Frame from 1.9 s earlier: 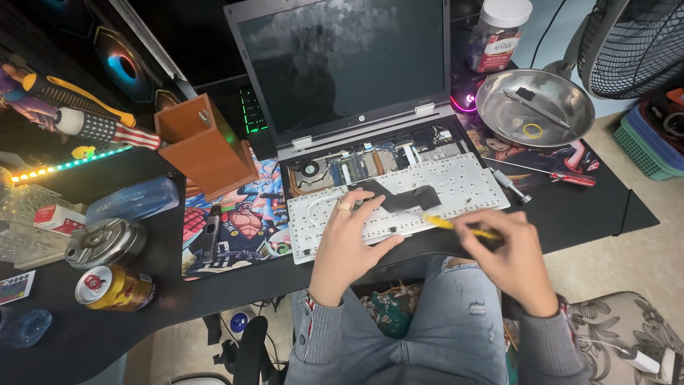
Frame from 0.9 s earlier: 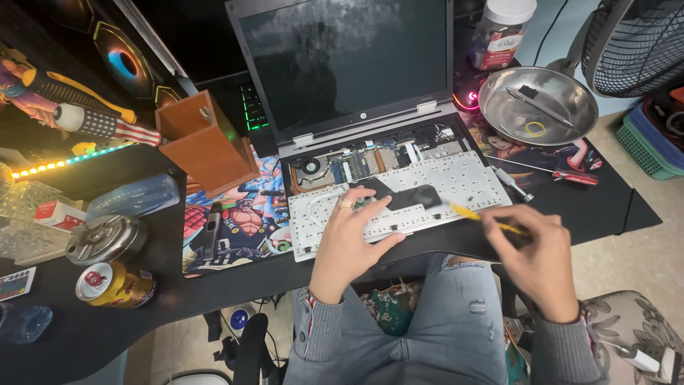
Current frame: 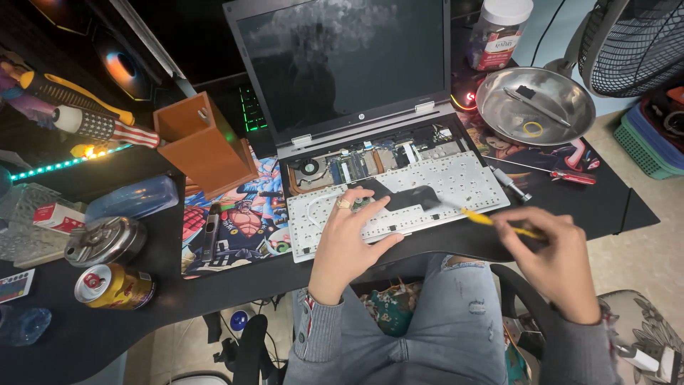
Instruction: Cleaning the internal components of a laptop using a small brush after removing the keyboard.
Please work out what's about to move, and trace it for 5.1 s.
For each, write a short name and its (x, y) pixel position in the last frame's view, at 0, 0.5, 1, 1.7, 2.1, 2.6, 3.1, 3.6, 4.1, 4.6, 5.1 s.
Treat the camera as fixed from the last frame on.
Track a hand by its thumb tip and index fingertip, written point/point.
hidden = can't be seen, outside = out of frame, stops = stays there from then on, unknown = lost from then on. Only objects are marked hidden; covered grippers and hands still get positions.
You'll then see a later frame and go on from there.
yellow-handled small brush: (484, 219) (491, 210) (463, 231) (435, 225) (418, 199) (407, 172) (408, 171) (417, 163) (412, 170) (419, 155) (413, 161)
wide black ribbon cable: (398, 199) (398, 199) (399, 199) (385, 148) (372, 141) (374, 140) (379, 149) (382, 147) (384, 143) (377, 141) (377, 145)
left hand: (400, 234)/(388, 201) (390, 217)/(384, 195) (385, 210)/(377, 196) (375, 165)/(372, 171) (364, 160)/(363, 166) (363, 158)/(365, 164) (363, 152)/(373, 155) (368, 157)/(379, 153) (364, 154)/(375, 152) (363, 156)/(374, 145) (368, 160)/(377, 141)
right hand: (496, 227)/(493, 226) (512, 216)/(508, 215) (482, 235)/(475, 234) (451, 228)/(441, 223) (433, 200)/(424, 196) (424, 173)/(418, 168) (423, 173)/(413, 169) (431, 167)/(422, 160) (426, 171)/(417, 167) (434, 160)/(425, 153) (427, 165)/(417, 157)

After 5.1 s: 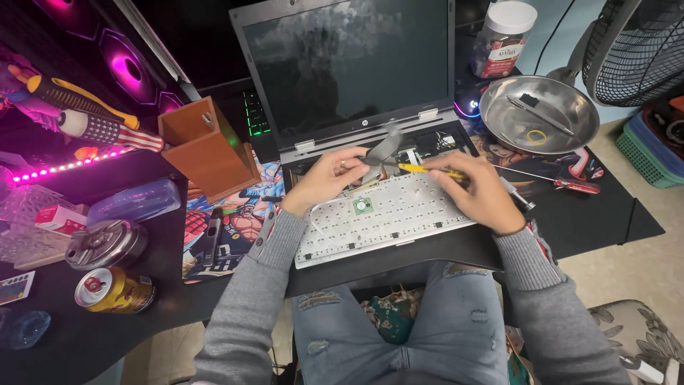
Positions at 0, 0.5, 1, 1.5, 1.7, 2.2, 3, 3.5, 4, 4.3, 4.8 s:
yellow-handled small brush: (415, 169) (417, 167) (417, 167) (416, 170) (416, 168) (421, 164) (423, 163) (425, 157) (421, 161) (415, 169) (419, 164)
wide black ribbon cable: (379, 153) (380, 151) (372, 162) (374, 159) (373, 160) (372, 162) (373, 163) (376, 164) (378, 164) (374, 169) (370, 163)
left hand: (370, 168)/(379, 149) (370, 172)/(378, 153) (369, 188)/(374, 149) (373, 175)/(377, 147) (368, 180)/(373, 152) (368, 181)/(371, 148) (370, 183)/(374, 147) (372, 187)/(376, 148) (373, 188)/(377, 147) (375, 183)/(380, 147) (369, 166)/(370, 150)
right hand: (429, 174)/(419, 165) (431, 172)/(421, 164) (430, 171)/(420, 162) (431, 176)/(421, 173) (430, 175)/(420, 170) (436, 170)/(428, 165) (437, 171)/(431, 166) (440, 165)/(432, 158) (436, 169)/(428, 163) (432, 177)/(423, 174) (435, 171)/(427, 167)

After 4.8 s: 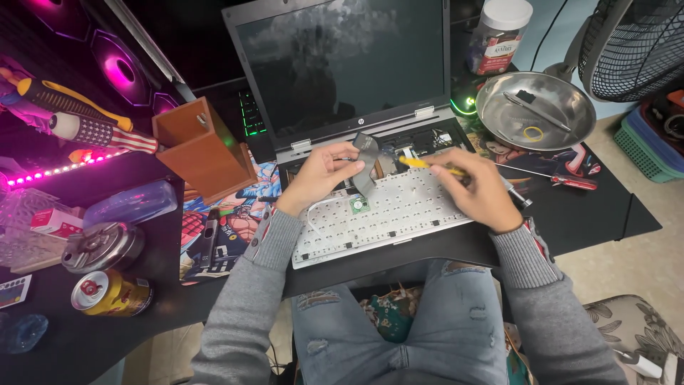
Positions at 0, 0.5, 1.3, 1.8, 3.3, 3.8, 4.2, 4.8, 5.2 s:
yellow-handled small brush: (415, 163) (420, 158) (422, 158) (426, 157) (405, 212) (401, 220) (412, 222) (420, 225) (421, 208)
wide black ribbon cable: (366, 161) (367, 161) (366, 161) (357, 154) (343, 149) stops
left hand: (365, 165)/(365, 149) (363, 168)/(365, 151) (365, 168)/(365, 151) (357, 152)/(356, 142) (347, 143)/(347, 137) stops
right hand: (431, 169)/(423, 165) (435, 166)/(428, 162) (436, 166)/(427, 159) (440, 164)/(433, 157) (420, 214)/(409, 210) (414, 222)/(405, 219) (427, 222)/(416, 218) (434, 228)/(425, 225) (435, 213)/(425, 207)

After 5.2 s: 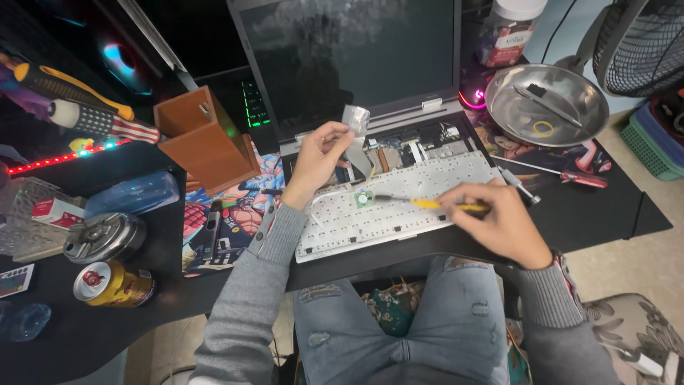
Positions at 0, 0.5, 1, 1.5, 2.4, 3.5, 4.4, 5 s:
yellow-handled small brush: (429, 203) (422, 190) (398, 204) (391, 209) (394, 212) (390, 211) (372, 217) (376, 233)
wide black ribbon cable: (355, 140) (354, 140) (390, 195) stops
thin white ribbon cable: (316, 201) (316, 201) (316, 201) (317, 170) (320, 160) stops
left hand: (354, 136)/(354, 130) (355, 135)/(355, 130) (360, 149)/(364, 145) (344, 178)/(347, 175) (344, 159)/(352, 161) (345, 160)/(351, 162) (344, 162)/(350, 164) (341, 164)/(347, 166)
right hand: (444, 208)/(433, 201) (437, 196)/(426, 189) (415, 208)/(402, 203) (407, 213)/(395, 210) (407, 214)/(395, 211) (402, 216)/(391, 209) (386, 223)/(376, 217) (393, 237)/(381, 232)

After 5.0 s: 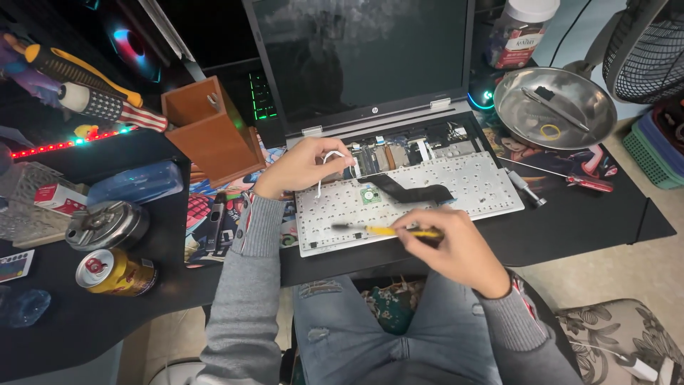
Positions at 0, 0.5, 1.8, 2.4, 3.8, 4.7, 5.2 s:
yellow-handled small brush: (384, 230) (379, 225) (344, 206) (338, 223) (353, 209) (375, 231) (381, 195)
thin white ribbon cable: (327, 155) (327, 155) (314, 163) stops
left hand: (350, 159)/(355, 162) (350, 160)/(356, 163) (329, 157)/(338, 149) stops
right hand: (400, 234)/(388, 229) (395, 228)/(384, 222) (359, 215)/(348, 212) (356, 226)/(344, 224) (367, 213)/(357, 207) (391, 233)/(383, 233) (393, 201)/(383, 198)

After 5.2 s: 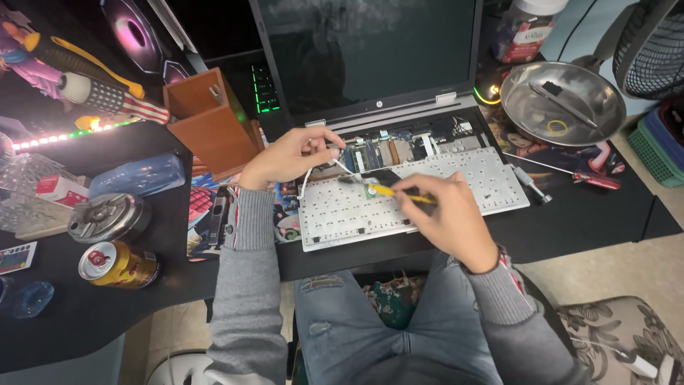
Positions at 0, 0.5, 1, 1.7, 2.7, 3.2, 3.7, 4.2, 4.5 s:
yellow-handled small brush: (386, 190) (386, 205) (399, 197) (413, 214) (380, 238) (389, 240) (412, 210) (402, 216) (369, 249)
thin white ribbon cable: (317, 159) (318, 159) (317, 160) (316, 164) (346, 217) (350, 216) (345, 217) (340, 223) (343, 216)
left hand: (336, 153)/(343, 144) (335, 154)/(342, 145) (334, 153)/(342, 145) (334, 158)/(342, 150) (326, 246)/(330, 239) (325, 251)/(326, 241) (317, 250)/(319, 240) stops
right hand: (398, 196)/(388, 193) (401, 209)/(391, 205) (414, 206)/(404, 204) (428, 226)/(416, 215) (394, 251)/(387, 242) (401, 250)/(391, 242) (425, 222)/(417, 216) (416, 230)/(408, 221) (383, 255)/(373, 247)

